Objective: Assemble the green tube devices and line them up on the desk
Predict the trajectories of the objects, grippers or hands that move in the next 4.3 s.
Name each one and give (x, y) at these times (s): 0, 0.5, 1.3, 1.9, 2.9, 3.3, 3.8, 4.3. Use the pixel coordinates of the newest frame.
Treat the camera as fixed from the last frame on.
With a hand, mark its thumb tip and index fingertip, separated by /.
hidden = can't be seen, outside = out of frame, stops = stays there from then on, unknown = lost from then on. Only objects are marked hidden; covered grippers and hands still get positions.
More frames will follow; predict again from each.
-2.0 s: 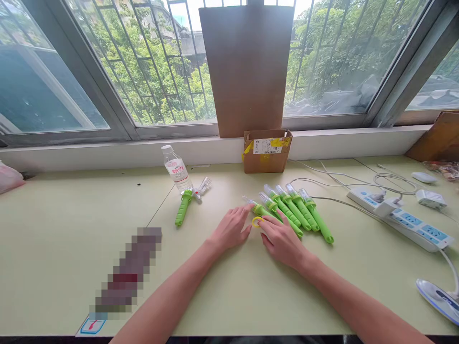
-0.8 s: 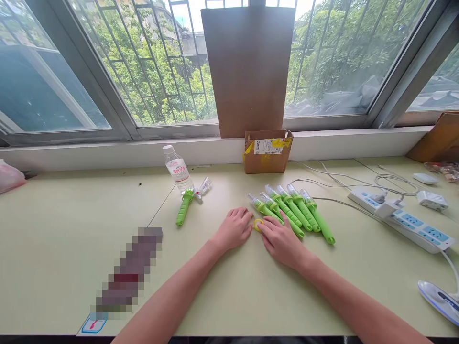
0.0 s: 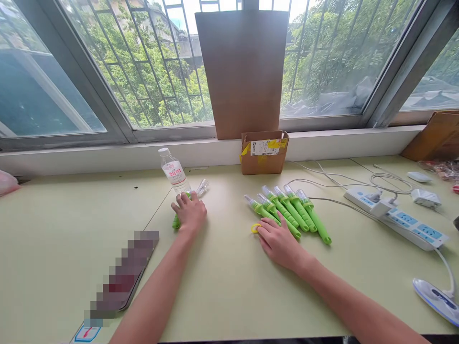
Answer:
green tube handle: (179, 214) (194, 217) (237, 225) (237, 227) (240, 232) stops
yellow rubber ring: (256, 228) (256, 228) (260, 232) (263, 231) (262, 233) (262, 236) (258, 234) (258, 233)
left hand: (199, 201)/(193, 195) (195, 213)/(193, 200) (239, 230)/(247, 229) (240, 234)/(248, 232) (252, 237)/(254, 228) (266, 247)/(253, 233) (258, 240)/(253, 237) (262, 241)/(255, 234)
right hand: (262, 235)/(257, 236) (262, 236)/(257, 236) (265, 234)/(258, 237) (267, 230)/(260, 231) (267, 234)/(255, 219) (266, 239)/(252, 221) stops

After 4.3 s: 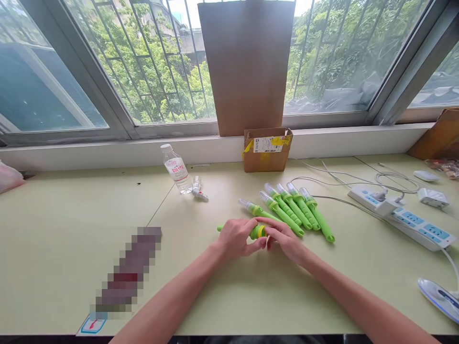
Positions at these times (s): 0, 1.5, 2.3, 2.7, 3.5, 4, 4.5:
green tube handle: (242, 230) (246, 229) (249, 225) (245, 238) (246, 242) (247, 242) (256, 229)
yellow rubber ring: (260, 230) (261, 227) (261, 220) (262, 220) (263, 220) (264, 222) (271, 216)
left hand: (264, 239)/(257, 231) (263, 230)/(259, 223) (262, 223)/(259, 217) (259, 214)/(259, 222) (268, 222)/(264, 223) (263, 217)/(262, 227) (264, 221)/(260, 222)
right hand: (265, 228)/(254, 220) (266, 234)/(257, 220) (266, 222)/(264, 219) (263, 230)/(266, 225) (259, 233)/(268, 229) (259, 236)/(268, 228) (262, 229)/(276, 223)

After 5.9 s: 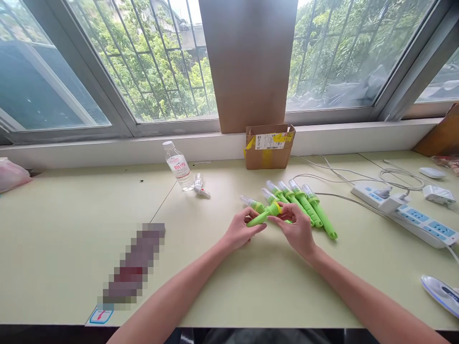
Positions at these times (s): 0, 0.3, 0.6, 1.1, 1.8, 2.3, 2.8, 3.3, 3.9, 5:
left hand: (268, 225)/(260, 222) (266, 222)/(262, 223) (264, 218)/(262, 226) (264, 221)/(259, 224) (267, 224)/(259, 222) (265, 220)/(262, 230) (268, 229)/(262, 224) (266, 223)/(265, 227) (257, 220)/(258, 213) (258, 221)/(255, 217)

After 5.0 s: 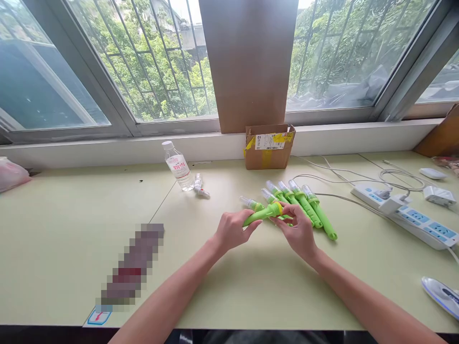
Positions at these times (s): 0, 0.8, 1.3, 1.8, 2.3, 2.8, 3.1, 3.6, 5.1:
left hand: (258, 221)/(254, 218) (265, 223)/(258, 217) (263, 217)/(259, 217) (266, 222)/(259, 220) (265, 222)/(262, 220) (262, 217)/(261, 224) (261, 216)/(260, 228) (269, 223)/(264, 222) (273, 226)/(265, 223)

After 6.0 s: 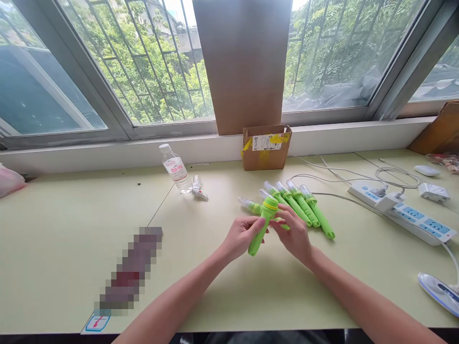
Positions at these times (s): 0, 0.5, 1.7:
green tube handle: (262, 226) (262, 216) (261, 224)
left hand: (265, 218)/(268, 232) (262, 218)/(265, 223) (263, 217)/(269, 229)
right hand: (273, 220)/(271, 221) (270, 221)/(275, 211) (274, 221)/(274, 210)

